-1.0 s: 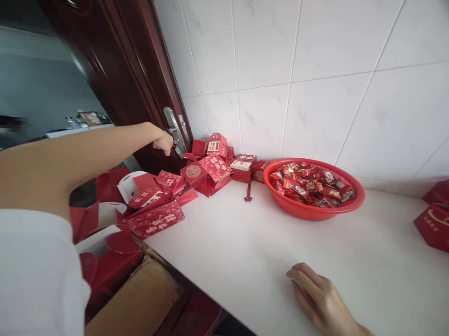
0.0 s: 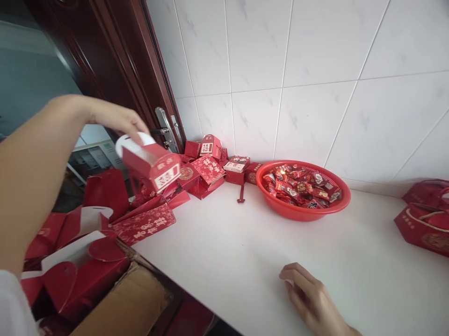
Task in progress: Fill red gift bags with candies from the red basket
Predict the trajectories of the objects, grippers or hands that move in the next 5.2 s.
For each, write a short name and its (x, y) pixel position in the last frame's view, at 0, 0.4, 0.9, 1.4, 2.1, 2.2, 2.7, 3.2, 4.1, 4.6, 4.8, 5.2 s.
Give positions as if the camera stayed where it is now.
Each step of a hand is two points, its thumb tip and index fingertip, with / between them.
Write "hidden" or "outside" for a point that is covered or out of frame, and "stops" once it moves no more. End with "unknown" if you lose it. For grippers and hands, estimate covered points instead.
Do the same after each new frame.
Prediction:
red gift box with white label: (151, 166) (268, 221) (288, 235) (281, 239) (282, 237) stops
left hand: (161, 138)/(150, 149) (272, 201)/(278, 206) (289, 209)/(293, 213) (263, 237)/(283, 204) (263, 232)/(279, 205) (265, 229)/(279, 206) (279, 190)/(275, 191) (284, 201)/(282, 185) (293, 184)/(294, 179) (288, 186)/(286, 181) (287, 191)/(294, 184) (298, 177)/(288, 183)
right hand: (291, 282)/(282, 285) (319, 244)/(311, 233) (299, 223)/(297, 232) (305, 239)/(310, 237) (306, 254)/(300, 225) (307, 250)/(300, 220) (315, 181)/(313, 186) (302, 187)/(302, 189) (303, 188)/(301, 184) (307, 187)/(302, 186) (306, 191)/(300, 189) (304, 191)/(296, 188)

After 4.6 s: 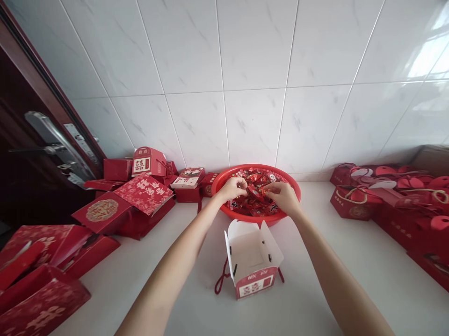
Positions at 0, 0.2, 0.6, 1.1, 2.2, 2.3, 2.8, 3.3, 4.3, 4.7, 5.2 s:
left hand: (248, 195)/(246, 191) (248, 201)/(254, 191) (256, 184)/(247, 192) (246, 205)/(251, 203) (252, 191)/(256, 186) (251, 192)/(256, 185) (251, 190)/(256, 188) (254, 186)/(254, 188) (246, 209)/(238, 211) (249, 218)/(241, 214) (250, 219)/(246, 216)
right hand: (266, 192)/(261, 192) (265, 197)/(259, 196) (264, 197)/(256, 196) (266, 191)/(266, 181) (268, 188)/(270, 185) (268, 188)/(270, 186) (267, 189)/(270, 180) (261, 187)/(267, 188) (268, 180)/(270, 182) stops

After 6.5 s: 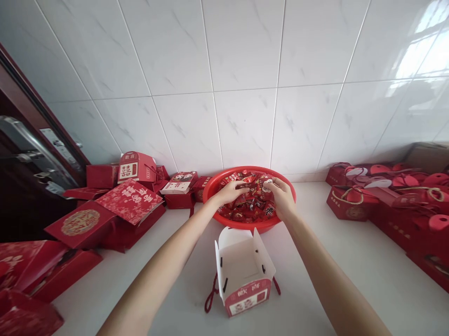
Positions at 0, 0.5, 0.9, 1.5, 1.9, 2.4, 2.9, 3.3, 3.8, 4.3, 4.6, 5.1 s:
handful of wrapped candies: hidden (239, 183) (245, 185) (244, 183) (243, 205) (245, 207) (243, 195) (239, 187) (237, 184) (237, 183) (233, 179) (232, 185)
left hand: (248, 191)/(252, 185) (247, 194)/(248, 182) (251, 191)/(250, 188) (242, 197)/(251, 188) (244, 221)/(247, 217) (244, 225)/(251, 218) (248, 207)/(247, 202) (253, 193)/(251, 187) (252, 191)/(249, 187) (252, 188)/(250, 181) (248, 177)/(248, 182) (241, 194)/(241, 194)

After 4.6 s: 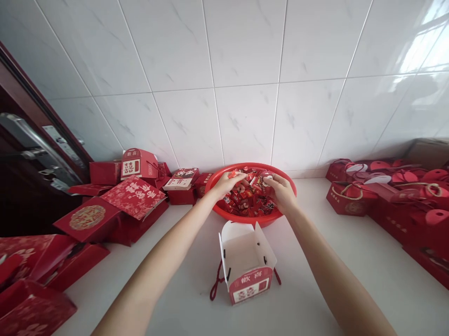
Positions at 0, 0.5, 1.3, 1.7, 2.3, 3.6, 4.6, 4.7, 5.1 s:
red gift box with white label: (247, 264) (247, 264) (247, 264) (247, 264) (247, 264) (247, 264) (253, 264) stops
handful of wrapped candies: (267, 181) (273, 187) (271, 186) (268, 187) (245, 232) hidden hidden hidden hidden
handful of wrapped candies: (234, 175) (234, 182) (239, 179) (238, 185) (224, 213) hidden hidden hidden hidden
left hand: (250, 174)/(249, 179) (243, 190)/(242, 190) (248, 186)/(246, 182) (242, 189)/(247, 192) (227, 226)/(227, 227) (221, 245)/(230, 243) (246, 251)/(246, 233) (247, 249)/(246, 233) (253, 266)/(252, 252)
right hand: (261, 177)/(263, 179) (267, 175)/(270, 177) (267, 175)/(269, 176) (264, 173)/(264, 175) (239, 225)/(252, 230) (249, 225)/(248, 230) (274, 242)/(273, 234) (273, 248)/(270, 233) (267, 264)/(258, 259)

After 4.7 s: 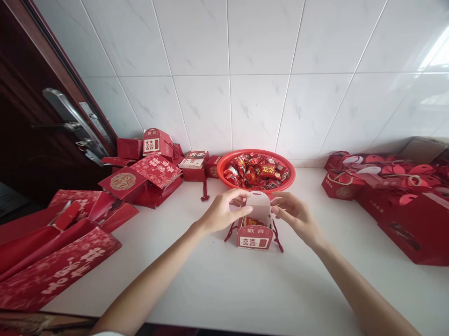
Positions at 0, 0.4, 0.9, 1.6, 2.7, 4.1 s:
red gift box with white label: (255, 225) (257, 226) (255, 225) (254, 226) (259, 224) (390, 229)
left hand: (252, 208)/(251, 199) (256, 219)/(255, 212) (256, 232)/(255, 217) (252, 221)/(249, 210) (239, 206)/(245, 195) (283, 209)/(283, 202)
right hand: (272, 207)/(270, 200) (266, 219)/(259, 218) (265, 232)/(254, 218) (272, 207)/(267, 210) (279, 194)/(276, 187) (433, 191)/(413, 179)

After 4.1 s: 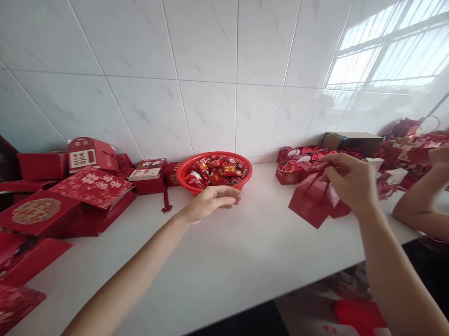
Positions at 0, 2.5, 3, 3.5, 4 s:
red gift box with gold emblem: (39, 215) (33, 210) (229, 200) (242, 215) (237, 231)
red floral gift box: (95, 189) (112, 190) (161, 186) stops
left hand: (240, 201)/(241, 196) (91, 185)/(68, 166) (215, 221)/(220, 170) (232, 201)/(230, 212) (221, 244)/(240, 213)
right hand: (328, 169)/(319, 162) (236, 233)/(230, 236) (249, 213)/(236, 201) (249, 203)/(237, 197) (252, 199)/(235, 211)

